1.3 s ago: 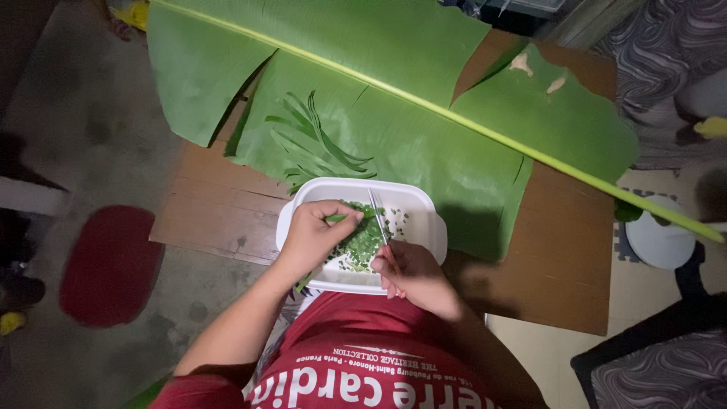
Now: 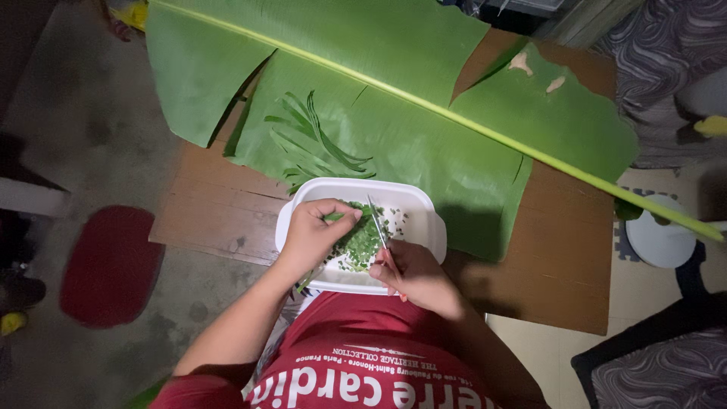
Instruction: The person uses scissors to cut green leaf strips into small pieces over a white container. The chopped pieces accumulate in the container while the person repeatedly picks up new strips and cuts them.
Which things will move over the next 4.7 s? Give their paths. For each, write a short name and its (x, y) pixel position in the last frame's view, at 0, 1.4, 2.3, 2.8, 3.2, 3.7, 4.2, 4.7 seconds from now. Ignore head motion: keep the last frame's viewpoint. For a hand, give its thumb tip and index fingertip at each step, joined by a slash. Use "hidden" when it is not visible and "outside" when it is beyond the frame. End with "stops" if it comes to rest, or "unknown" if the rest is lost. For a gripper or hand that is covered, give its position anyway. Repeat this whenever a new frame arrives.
bunch of green leaf strips: (338, 215) (356, 242) (350, 209) (351, 209) (351, 206) (352, 209) (350, 208) (347, 213)
left hand: (355, 218)/(359, 216) (349, 248)/(352, 246) (348, 214)/(350, 216) (349, 214)/(352, 216) (349, 212)/(350, 214) (351, 216)/(354, 216) (349, 212)/(350, 215) (355, 214)/(357, 216)
right hand: (371, 268)/(378, 270) (380, 255)/(382, 264) (378, 260)/(373, 258) (378, 260)/(379, 264) (377, 262)/(381, 267) stops

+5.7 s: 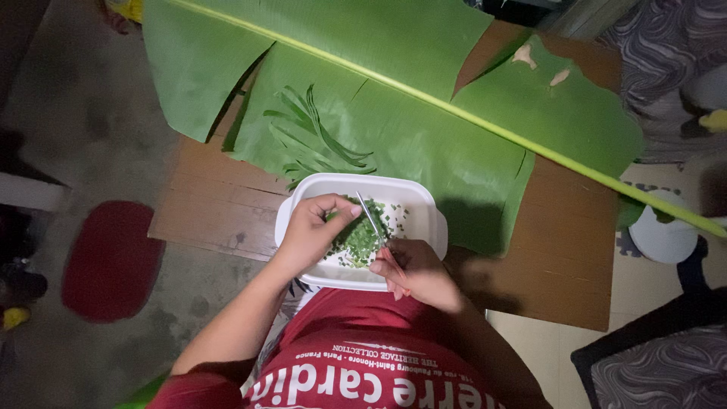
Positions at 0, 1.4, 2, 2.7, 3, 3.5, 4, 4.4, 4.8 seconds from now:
red-handled scissors: (382, 241) (394, 231) (386, 234) (388, 230) (388, 230) (391, 247) (398, 240) (397, 222) (393, 223)
bunch of green leaf strips: (341, 212) (342, 208) (334, 193) (345, 205) (344, 207) (340, 214) (339, 207) (338, 200) (334, 191)
left hand: (356, 212)/(359, 216) (328, 213)/(332, 215) (319, 201)/(323, 202) (331, 213)/(336, 212) (332, 214)/(336, 214) (328, 223)/(333, 220) (334, 213)/(332, 218) (327, 209)/(328, 206) (322, 198)/(323, 202)
right hand: (371, 266)/(379, 271) (379, 259)/(380, 257) (384, 277)/(372, 249) (390, 273)/(378, 250) (384, 260)/(380, 250) (385, 273)/(396, 260) (387, 262)/(400, 257) (387, 239)/(401, 232) (390, 256)/(392, 238)

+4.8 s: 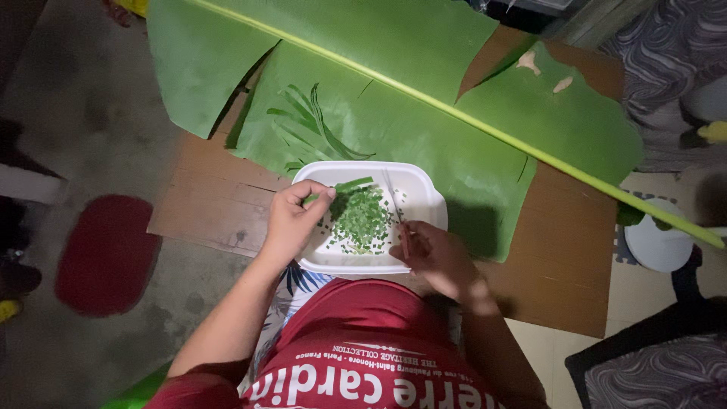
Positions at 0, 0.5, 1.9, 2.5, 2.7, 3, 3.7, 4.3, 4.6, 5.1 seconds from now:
red-handled scissors: (400, 222) (389, 225) (394, 225) (393, 229) (392, 227) (393, 231) stops
bunch of green leaf strips: (342, 187) (345, 191) (356, 200) (356, 202) (356, 202) (357, 201) stops
left hand: (330, 194)/(331, 198) (335, 197)/(336, 202) (348, 206)/(350, 209) (351, 206)/(353, 208) stops
right hand: (395, 254)/(397, 236) (391, 260)/(384, 241) (388, 252)/(388, 252) (385, 254)/(387, 254) (384, 251)/(389, 254) (385, 255)/(388, 255) (386, 256)/(388, 256) (384, 257)/(389, 257) (382, 258)/(387, 261) (383, 260)/(388, 263)

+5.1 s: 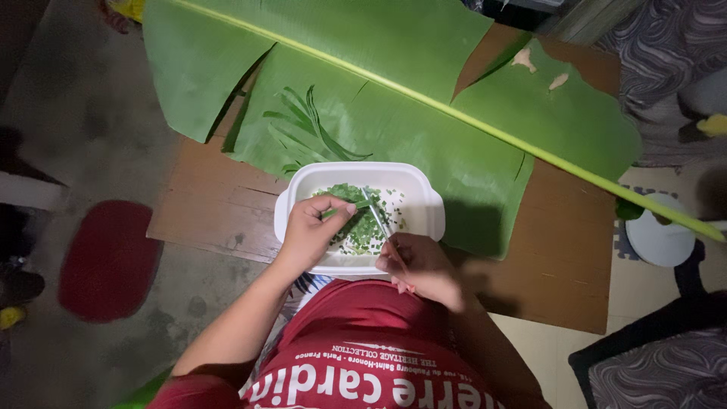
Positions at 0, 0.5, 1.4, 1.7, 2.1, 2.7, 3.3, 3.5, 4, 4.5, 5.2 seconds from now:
red-handled scissors: (386, 237) (384, 236) (392, 229) (398, 225) (389, 230) stops
bunch of green leaf strips: (357, 207) (355, 209) (356, 240) (345, 213) (345, 205) (348, 206) (351, 208) (351, 206) (354, 208) stops
left hand: (350, 211)/(353, 211) (351, 211)/(356, 212) (351, 246)/(356, 247) (333, 218)/(337, 219) (335, 212)/(338, 212) (338, 211)/(339, 212) (343, 213)/(344, 216) (342, 212)/(345, 213) (346, 213)/(347, 214) (349, 216)/(350, 217) (352, 215)/(353, 216)

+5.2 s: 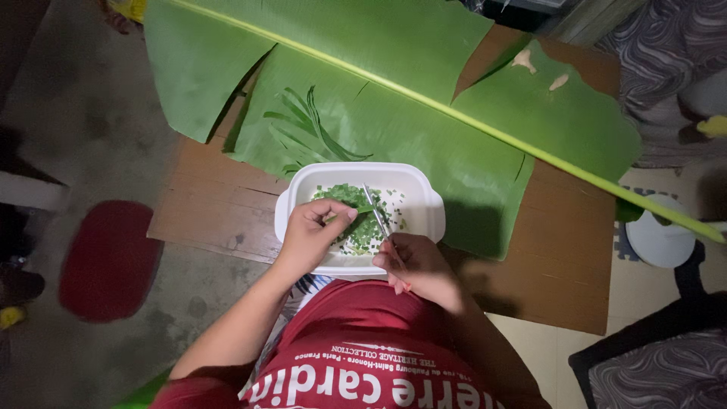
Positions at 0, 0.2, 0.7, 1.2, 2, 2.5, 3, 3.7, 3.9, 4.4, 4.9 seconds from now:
red-handled scissors: (386, 235) (386, 235) (385, 235) (384, 236) (384, 240) (379, 234) (383, 226) (399, 222) (393, 229) (388, 233) (386, 229)
bunch of green leaf strips: (358, 212) (358, 213) (361, 214) (361, 213) (345, 202) (361, 213) (363, 242) (364, 230) (352, 207) (356, 203) (359, 210)
left hand: (352, 215)/(353, 217) (351, 215)/(352, 217) (355, 217)/(355, 219) (354, 217)/(356, 220) (337, 206)/(340, 209) (355, 217)/(356, 220) (367, 247)/(362, 256) (346, 234)/(349, 235) (334, 215)/(337, 215) (338, 215)/(339, 213) (343, 222)/(345, 215)
right hand: (376, 260)/(383, 266) (377, 261)/(383, 266) (375, 260)/(381, 265) (376, 265)/(383, 268) (378, 270)/(383, 271) (370, 259)/(379, 266) (374, 251)/(376, 254) (384, 244)/(385, 249) (384, 256)/(379, 251) stops

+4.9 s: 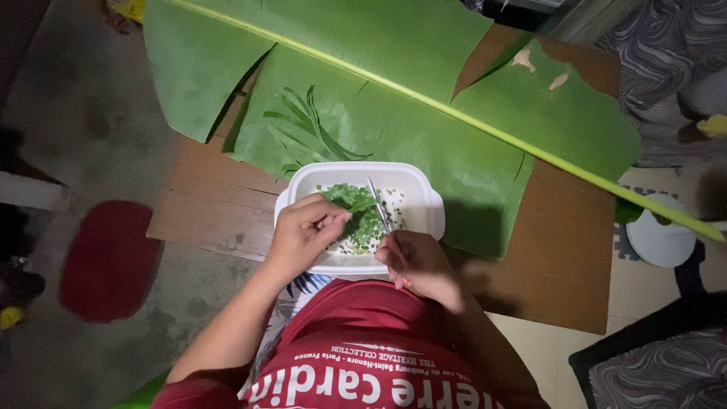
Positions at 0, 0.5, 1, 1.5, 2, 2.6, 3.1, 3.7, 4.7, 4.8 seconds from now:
left hand: (343, 222)/(345, 215) (344, 220)/(343, 216) (346, 224)/(347, 218) (346, 221)/(346, 215) (347, 221)/(349, 216) (349, 221)/(349, 216) (351, 222)/(351, 217) (352, 221)/(353, 217) (360, 221)/(362, 220) (359, 219)/(360, 220)

